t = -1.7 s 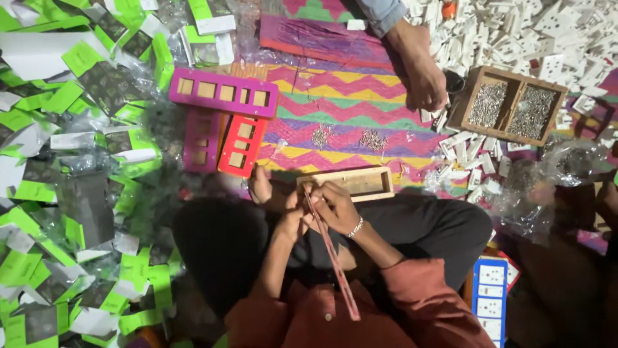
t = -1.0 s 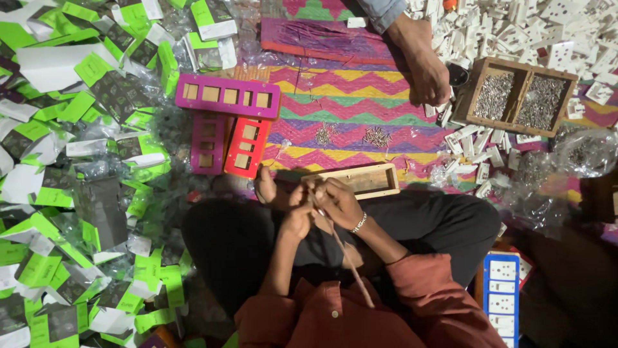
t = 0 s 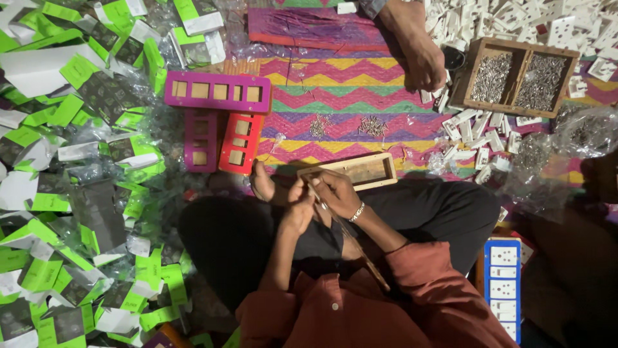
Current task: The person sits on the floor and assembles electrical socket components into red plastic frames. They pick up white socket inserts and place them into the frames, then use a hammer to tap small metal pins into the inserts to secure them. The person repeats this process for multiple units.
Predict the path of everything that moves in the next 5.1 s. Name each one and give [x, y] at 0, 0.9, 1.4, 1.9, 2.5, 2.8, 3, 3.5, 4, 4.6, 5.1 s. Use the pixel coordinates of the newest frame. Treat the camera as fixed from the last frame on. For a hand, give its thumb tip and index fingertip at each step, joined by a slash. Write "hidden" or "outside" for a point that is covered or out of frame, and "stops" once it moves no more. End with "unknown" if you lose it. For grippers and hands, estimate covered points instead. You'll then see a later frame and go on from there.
red plastic frame with white socket insert: [346, 232] [336, 238] [344, 240] [316, 119] [292, 143] [296, 146] [297, 146] [295, 145] [297, 145] [291, 145] [289, 141]
left hand: [311, 193]/[312, 175] [313, 192]/[311, 177] [311, 191]/[316, 176] [301, 177]/[299, 170] [314, 182]/[299, 163] [318, 183]/[301, 164] [318, 182]/[302, 164] [316, 181]/[300, 163] [317, 180]/[301, 163] [315, 185]/[296, 165] [310, 182]/[298, 164]
right hand: [317, 184]/[320, 187] [316, 187]/[317, 187] [318, 183]/[320, 188] [331, 172]/[328, 155] [362, 132]/[363, 121] [366, 128]/[368, 123] [365, 127]/[370, 128] [338, 173]/[334, 171] [325, 185]/[324, 178] [329, 140]/[329, 141] [319, 126]/[322, 120]

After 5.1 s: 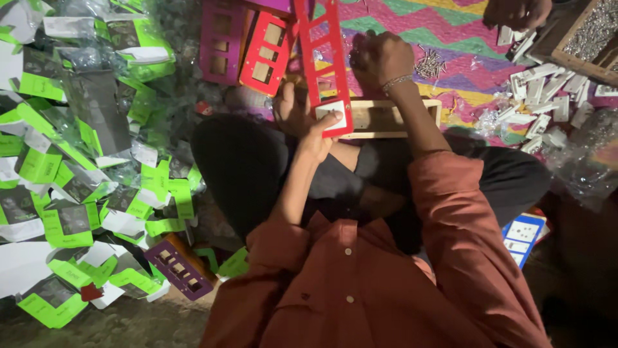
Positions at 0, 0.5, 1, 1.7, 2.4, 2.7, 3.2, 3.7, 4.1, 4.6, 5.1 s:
red plastic frame with white socket insert: [323, 60] [349, 49] [352, 49] [355, 62] [353, 53] [349, 54] [345, 52] [350, 50] [353, 53] [355, 59] [358, 62]
left hand: [338, 114]/[327, 91] [348, 108]/[350, 79] [361, 107]/[347, 71] [351, 123]/[357, 75] [350, 109]/[357, 75] [348, 119]/[350, 74] [346, 113]/[347, 71] [347, 115]/[349, 69] [350, 117]/[350, 78] [353, 114]/[351, 75] [353, 115]/[355, 77]
right hand: [360, 48]/[367, 41] [373, 111]/[374, 104] [370, 109]/[368, 103] [365, 119]/[365, 112] [366, 116]/[366, 112] [360, 113]/[360, 111] [357, 114]/[356, 108] [362, 113]/[362, 110] [364, 114]/[366, 114] [369, 115]/[368, 108] [369, 117]/[369, 111]

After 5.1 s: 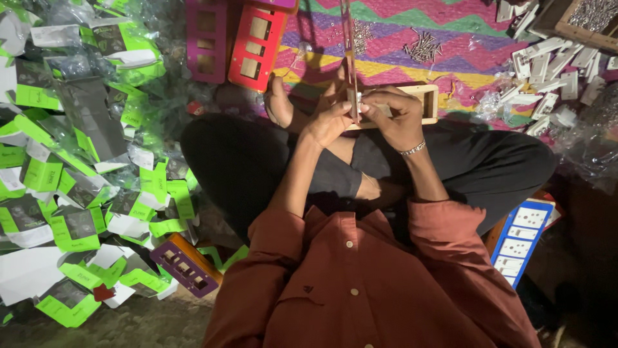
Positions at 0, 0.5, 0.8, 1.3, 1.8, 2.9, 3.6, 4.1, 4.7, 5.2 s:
red plastic frame with white socket insert: [350, 50] [348, 51] [348, 51] [351, 51] [353, 53] [352, 53] [355, 54] [353, 55] [358, 58] [395, 71]
left hand: [347, 106]/[349, 66] [347, 105]/[349, 65] [348, 105]/[350, 67] [350, 106]/[348, 63] [347, 105]/[349, 65] [347, 105]/[348, 64] [350, 107]/[349, 63] [348, 105]/[349, 70] [343, 106]/[344, 70] [358, 109]/[365, 83]
right hand: [364, 107]/[364, 101] [363, 107]/[362, 99] [363, 106]/[362, 99] [363, 106]/[363, 101] [359, 107]/[361, 102] [358, 107]/[361, 105] [362, 105]/[365, 103] [366, 100]/[368, 105] [396, 74]/[391, 68] [370, 87]/[371, 84]

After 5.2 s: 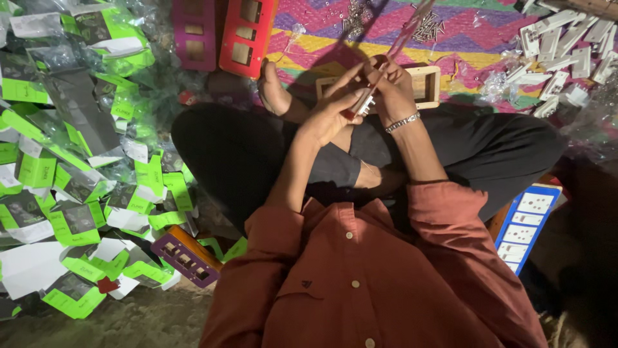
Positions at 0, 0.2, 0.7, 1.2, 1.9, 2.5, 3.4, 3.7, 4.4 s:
red plastic frame with white socket insert: [394, 52] [402, 52] [424, 60] [380, 31] [353, 26] [379, 30] [385, 28] [388, 33] [374, 31]
left hand: [356, 94]/[363, 67] [365, 101]/[358, 66] [386, 144]/[389, 111] [317, 67]/[326, 55] [316, 58]/[322, 46] [344, 75]/[347, 69] [347, 79]/[343, 57] [345, 81]/[346, 63] [331, 76]/[330, 66]
right hand: [368, 71]/[369, 67] [368, 69]/[368, 66] [379, 67]/[377, 66] [377, 60]/[371, 61] [368, 55]/[381, 45] [357, 65]/[364, 62] [357, 69]/[361, 64] [355, 69]/[361, 64] [344, 76]/[347, 71]

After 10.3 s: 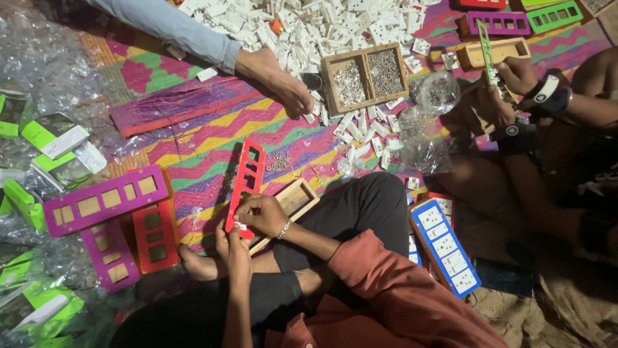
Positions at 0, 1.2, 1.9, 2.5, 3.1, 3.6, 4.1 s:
red plastic frame with white socket insert: [247, 187] [244, 187] [242, 181] [248, 178] [253, 179] [252, 178] [259, 178]
left hand: [235, 226]/[230, 216] [237, 228]/[231, 217] [240, 221]/[237, 213] [250, 219]/[242, 211] [253, 219]/[246, 209] [255, 219]/[247, 209] [243, 215]/[243, 206]
right hand: [235, 219]/[238, 217] [238, 220]/[244, 216] [244, 214]/[246, 210] [250, 215]/[247, 210] [250, 215]/[250, 210] [250, 214]/[251, 209] [270, 186]/[267, 188]

